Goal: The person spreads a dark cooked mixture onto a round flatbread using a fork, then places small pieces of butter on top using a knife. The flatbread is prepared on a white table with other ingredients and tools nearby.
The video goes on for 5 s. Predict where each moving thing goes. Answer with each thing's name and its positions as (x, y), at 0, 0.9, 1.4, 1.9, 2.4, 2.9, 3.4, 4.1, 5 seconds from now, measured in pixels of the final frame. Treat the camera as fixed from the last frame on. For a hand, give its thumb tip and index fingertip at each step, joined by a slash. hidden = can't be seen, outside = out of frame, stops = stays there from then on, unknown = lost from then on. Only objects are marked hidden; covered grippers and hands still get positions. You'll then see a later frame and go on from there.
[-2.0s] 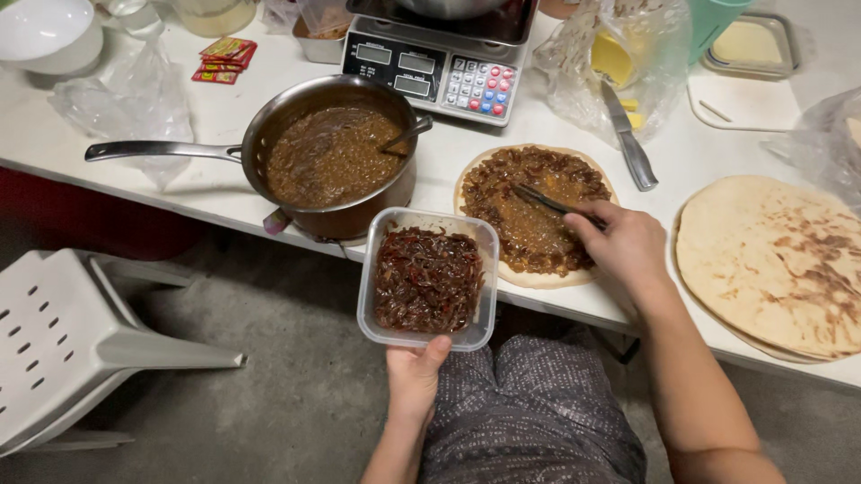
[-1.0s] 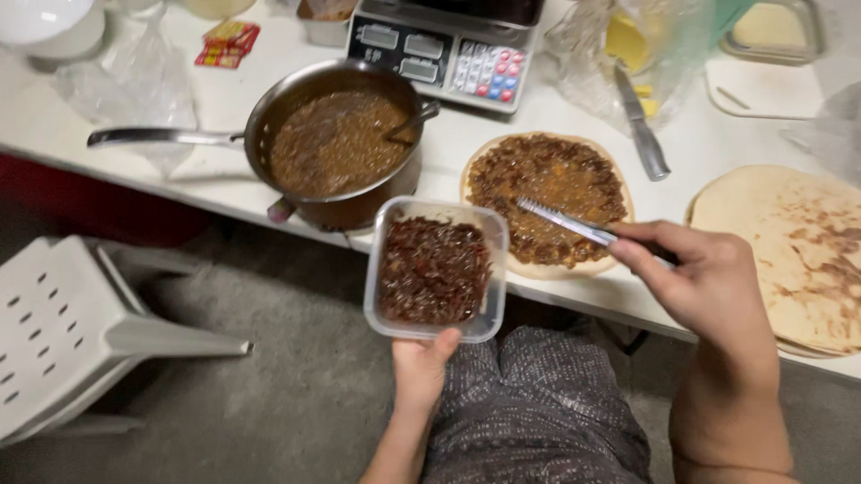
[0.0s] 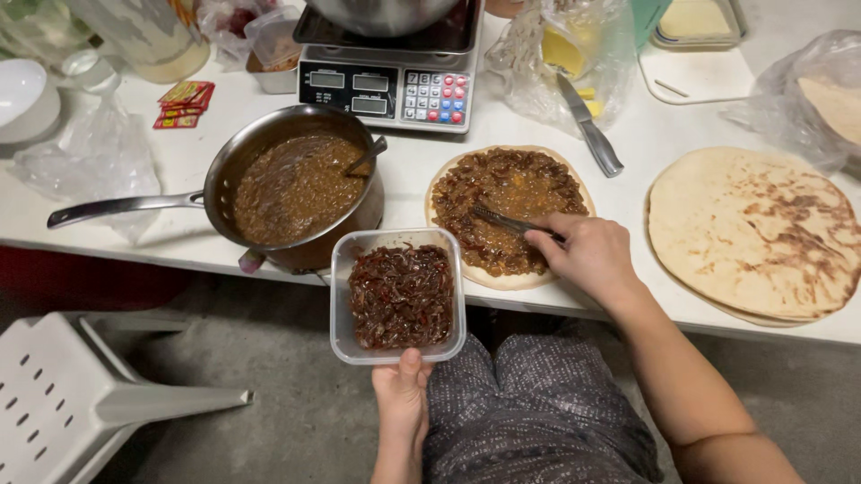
clear square plastic container of dark cooked mixture: (398, 296) (383, 299) (393, 297) (418, 293) (426, 294) (410, 300) (405, 303) stops
metal tongs: (522, 227) (521, 221) (524, 224) (546, 265) (503, 300) (587, 190) (574, 185) (576, 189) (562, 190)
left hand: (412, 349)/(416, 338) (393, 350)/(395, 331) (410, 352)/(406, 332) (448, 357)/(423, 324) (457, 359)/(425, 321) (437, 358)/(418, 328) (429, 361)/(409, 329) (428, 358)/(417, 331) (427, 357)/(415, 332)
right hand: (528, 235)/(535, 223) (530, 233)/(535, 224) (533, 238)/(539, 228) (561, 282)/(554, 253) (525, 309)/(527, 291) (606, 203)/(608, 190) (582, 197)/(594, 190) (585, 201)/(595, 195) (572, 201)/(578, 196)

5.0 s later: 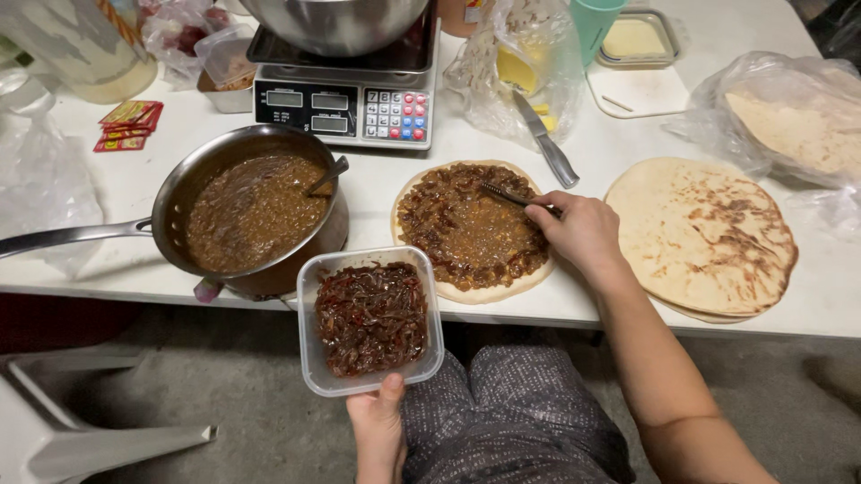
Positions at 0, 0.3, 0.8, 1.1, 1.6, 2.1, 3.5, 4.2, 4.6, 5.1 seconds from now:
clear square plastic container of dark cooked mixture: (370, 320) (374, 320) (389, 311) (395, 311) (386, 320) (381, 324) (377, 323) (378, 322) (379, 320) (383, 318)
metal tongs: (522, 200) (531, 200) (473, 286) (470, 302) (538, 244) (546, 203) (549, 205) (544, 205) (546, 212) (542, 204)
left hand: (397, 374)/(385, 349) (402, 374)/(384, 347) (425, 374)/(399, 343) (434, 373)/(401, 340) (421, 378)/(396, 349) (417, 380)/(388, 349) (412, 378)/(381, 349) (414, 375)/(393, 354) (414, 374)/(380, 345) (420, 370)/(406, 351)
right hand: (531, 210)/(537, 205) (541, 209)/(550, 204) (494, 304)/(487, 280) (489, 317)/(489, 291) (558, 255)/(556, 236) (559, 214)/(569, 211) (565, 218)/(571, 211) (555, 216)/(563, 211) (555, 224)/(562, 220) (557, 220)/(565, 213)

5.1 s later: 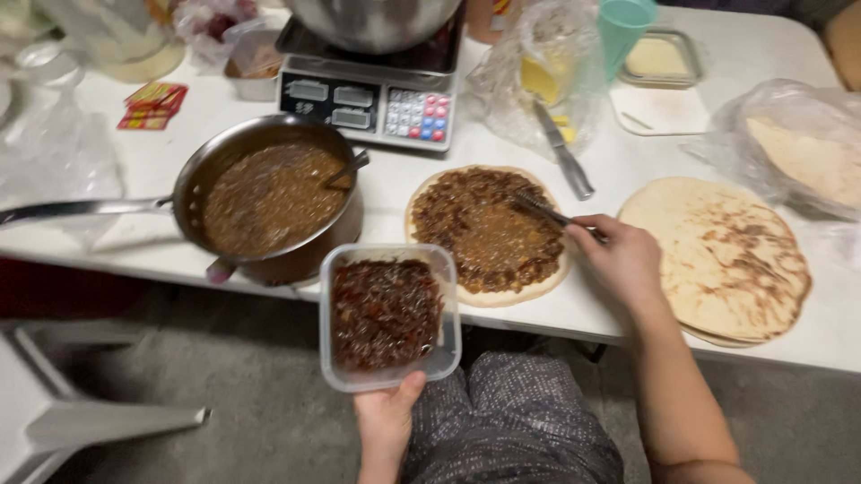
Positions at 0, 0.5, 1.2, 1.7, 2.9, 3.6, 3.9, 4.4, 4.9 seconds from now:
clear square plastic container of dark cooked mixture: (389, 317) (407, 310) (389, 309) (381, 313) (374, 316) (373, 313) (371, 311) (364, 313) (374, 327)
metal tongs: (556, 216) (481, 303) (546, 246) (522, 210) (516, 214) (447, 309) (440, 307) (443, 311) (452, 330)
left hand: (422, 373)/(408, 352) (442, 375)/(417, 345) (418, 371)/(399, 340) (409, 370)/(388, 337) (402, 366)/(384, 337) (405, 360)/(354, 319) (401, 362)/(347, 320) (384, 354)/(344, 324) (384, 361)/(346, 330)
right hand: (570, 233)/(578, 227) (507, 319)/(507, 298) (574, 263)/(572, 242) (534, 220)/(541, 214) (523, 224)/(531, 215) (468, 331)/(467, 294) (471, 331)/(475, 291) (470, 340)/(473, 286) (475, 352)/(516, 327)

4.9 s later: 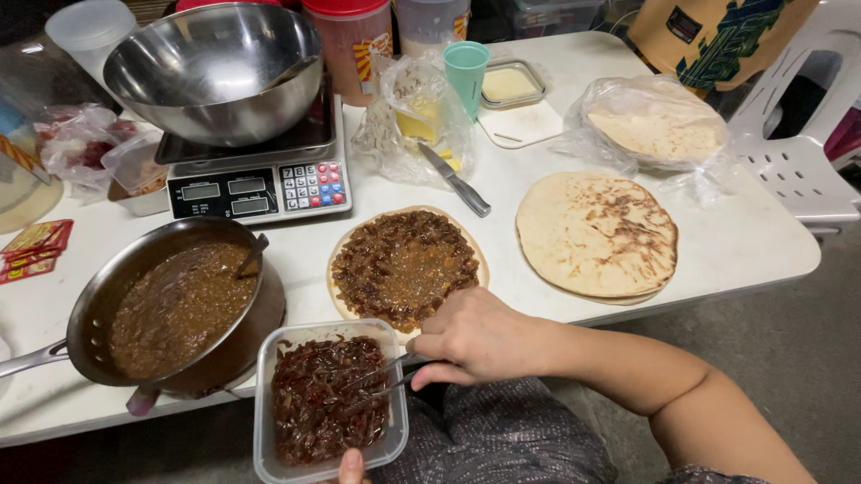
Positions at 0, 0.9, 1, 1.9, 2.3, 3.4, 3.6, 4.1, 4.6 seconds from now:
clear square plastic container of dark cooked mixture: (330, 401) (321, 395) (321, 395) (322, 393) (324, 385) (320, 387) (320, 387) (332, 375) (342, 368)
metal tongs: (390, 376) (392, 348) (388, 351) (437, 250) (441, 247) (447, 248) (453, 243) (443, 260) (403, 327)
left hand: (348, 432)/(303, 414) (347, 429)/(302, 410) (346, 428)/(303, 408) (351, 445)/(315, 413) (355, 441)/(320, 413) (353, 438)/(319, 407) (354, 438)/(320, 409) (374, 429)/(324, 406) (389, 420)/(318, 405)
right hand: (417, 389)/(448, 353) (419, 357)/(423, 335) (418, 360)/(421, 338) (465, 256)/(461, 246) (458, 252)/(463, 244) (455, 254)/(466, 247) (458, 254)/(468, 248) (463, 272)/(464, 258) (421, 339)/(425, 317)

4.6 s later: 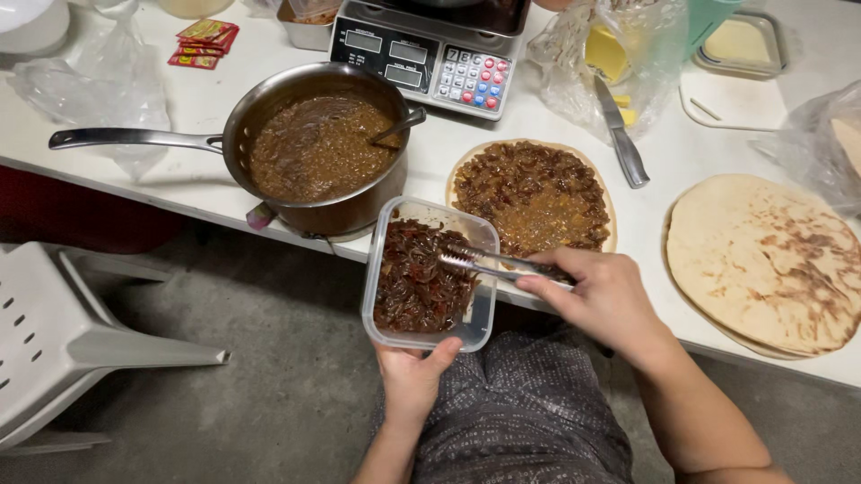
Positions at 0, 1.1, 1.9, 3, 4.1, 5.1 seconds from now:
clear square plastic container of dark cooked mixture: (430, 274) (413, 280) (397, 284) (401, 284) (400, 278) (404, 277)
metal tongs: (509, 265) (565, 233) (544, 236) (487, 292) (561, 249) (568, 253)
left hand: (456, 340)/(396, 295) (435, 342)/(405, 303) (421, 337)/(386, 297) (426, 339)/(380, 289) (416, 340)/(399, 308) (421, 335)/(399, 297)
right hand: (523, 284)/(534, 265) (578, 248)/(593, 241) (552, 252)/(563, 249) (495, 317)/(521, 301) (582, 264)/(586, 258) (580, 269)/(595, 262)

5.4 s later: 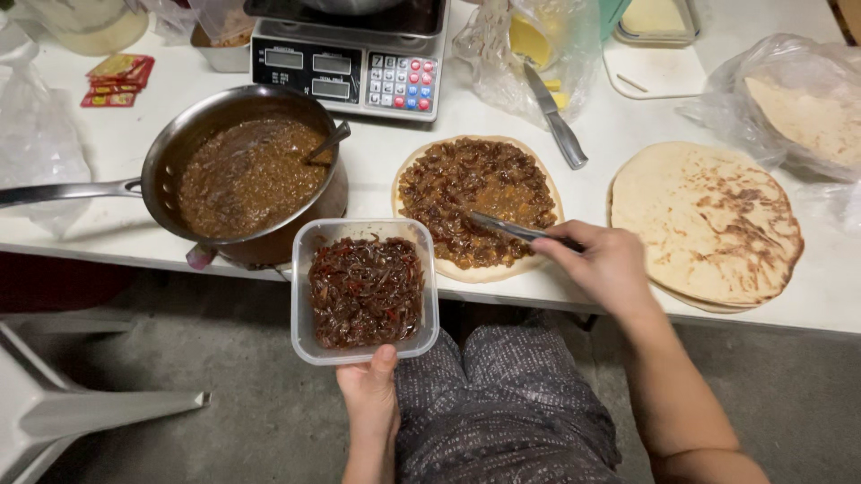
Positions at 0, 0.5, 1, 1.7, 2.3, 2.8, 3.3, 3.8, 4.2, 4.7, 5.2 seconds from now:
clear square plastic container of dark cooked mixture: (365, 290) (366, 290) (365, 290) (364, 290) (360, 289) (362, 289) (364, 290) (381, 286) (391, 283) (384, 285) (380, 288)
metal tongs: (525, 233) (532, 238) (525, 239) (531, 246) (517, 242) (528, 233) (530, 248) (498, 277) (458, 269) (535, 221) (527, 215)
left hand: (392, 346)/(362, 311) (392, 346)/(365, 313) (393, 347)/(364, 311) (388, 347)/(365, 313) (385, 344)/(366, 318) (386, 346)/(367, 317) (392, 347)/(364, 312) (416, 349)/(381, 314) (428, 347)/(387, 309) (420, 346)/(379, 309) (414, 349)/(373, 312)
right hand: (537, 248)/(546, 239) (544, 251)/(558, 241) (535, 254)/(551, 245) (543, 260)/(556, 248) (528, 259)/(541, 247) (537, 250)/(551, 242) (541, 262)/(554, 252) (524, 293)/(532, 271) (466, 284)/(488, 266) (562, 233)/(564, 218) (536, 224)/(549, 220)

